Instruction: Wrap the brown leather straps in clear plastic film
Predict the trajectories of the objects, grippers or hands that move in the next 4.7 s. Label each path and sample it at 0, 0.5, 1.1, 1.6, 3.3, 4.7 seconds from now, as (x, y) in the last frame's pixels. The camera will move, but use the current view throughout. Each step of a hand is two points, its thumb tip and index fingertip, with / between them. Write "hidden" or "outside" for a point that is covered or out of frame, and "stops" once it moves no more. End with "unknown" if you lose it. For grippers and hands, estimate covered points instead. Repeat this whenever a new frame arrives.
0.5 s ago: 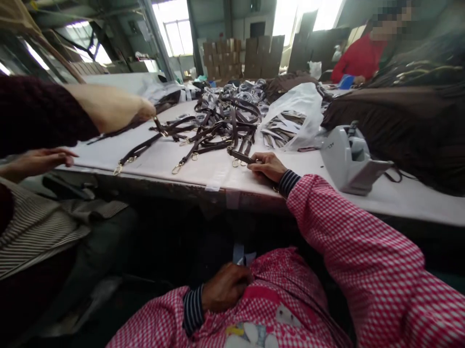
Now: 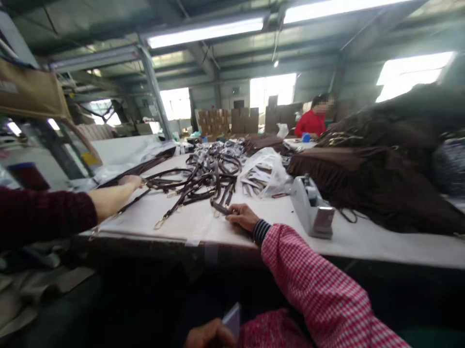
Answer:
brown leather strap with gold clasps: (218, 206) (236, 204) (231, 224) (219, 228) (228, 231) (231, 218)
clear plastic film sleeve: (232, 320) (214, 331) (190, 345) hidden outside (202, 295)
right hand: (227, 218)/(229, 217) (251, 228)/(254, 229) (244, 262)/(241, 263) (227, 288)/(220, 300) (228, 297)/(233, 310) (224, 262)/(221, 274)

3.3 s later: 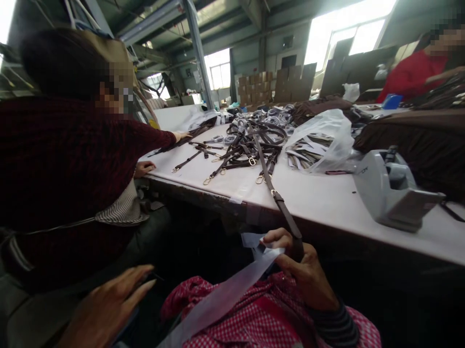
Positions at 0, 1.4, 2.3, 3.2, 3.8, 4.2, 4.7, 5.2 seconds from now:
brown leather strap with gold clasps: (276, 196) (278, 187) (263, 190) (266, 172) (292, 167) (311, 173) (286, 205) (307, 173)
clear plastic film sleeve: (222, 298) (245, 244) (246, 244) (259, 242) (268, 243) (269, 245) (256, 253) (267, 247)
left hand: (154, 287)/(156, 286) (224, 261)/(231, 267) (246, 243)/(242, 251) (261, 241)/(263, 246) (271, 232)/(276, 241) (278, 226)/(281, 244) (257, 239)/(258, 254) (268, 230)/(273, 245)
right hand: (274, 252)/(277, 264) (267, 224)/(263, 234) (269, 221)/(255, 229) (290, 167)/(269, 183) (305, 191)/(279, 174) (306, 218)/(289, 177) (313, 233)/(277, 220) (291, 206)/(293, 206)

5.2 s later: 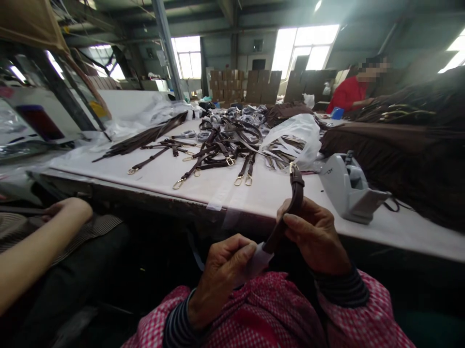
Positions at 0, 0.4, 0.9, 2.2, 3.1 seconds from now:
brown leather strap with gold clasps: (296, 178) (305, 183) (324, 197) outside (351, 202)
clear plastic film sleeve: (256, 263) (262, 255) (275, 258) (323, 252) (288, 249)
left hand: (257, 244)/(261, 259) (273, 234)/(276, 238) (299, 270)/(289, 252) (353, 300)/(332, 286) (313, 274)/(285, 276)
right hand: (283, 216)/(283, 214) (278, 225)/(280, 223) (329, 201)/(316, 196) outside (339, 215)/(324, 228)

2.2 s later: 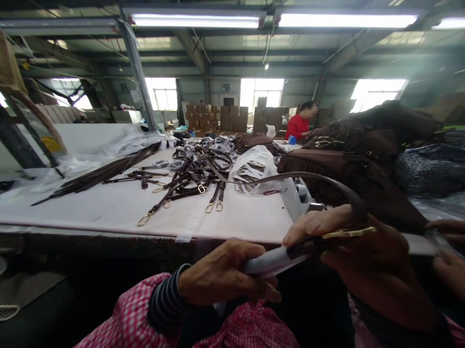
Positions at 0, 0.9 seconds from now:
brown leather strap with gold clasps: (349, 208) (286, 217)
clear plastic film sleeve: (265, 264) (247, 269)
left hand: (283, 300)/(273, 293) (267, 288)/(246, 298)
right hand: (316, 246)/(315, 235) (275, 230)/(268, 243)

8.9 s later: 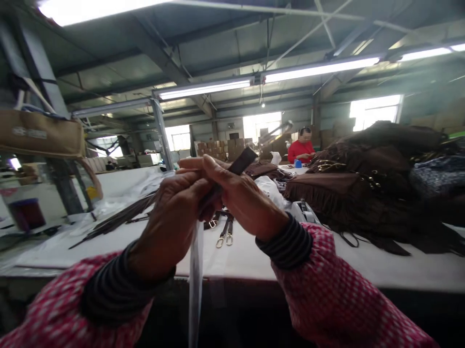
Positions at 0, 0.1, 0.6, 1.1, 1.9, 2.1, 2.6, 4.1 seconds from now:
brown leather strap with gold clasps: (243, 160) (234, 161) (219, 170) (222, 163) (220, 187) (233, 206) (224, 229) (231, 226)
clear plastic film sleeve: (196, 276) (187, 264) (202, 243) (208, 232) (214, 238) (226, 244) (222, 258) (227, 254)
left hand: (220, 178)/(220, 196) (217, 163)/(214, 182) (222, 153)/(228, 166) (234, 133)/(236, 144) (239, 131)/(233, 134) (235, 143)/(233, 140) (236, 160)/(238, 159) (229, 165)/(231, 165)
right hand: (208, 153)/(183, 165) (213, 149)/(200, 160) (227, 132)/(240, 140) (226, 123)/(242, 132) (233, 147)/(226, 146) (235, 178)/(226, 185) (229, 215)/(221, 234) (230, 199)/(230, 209)

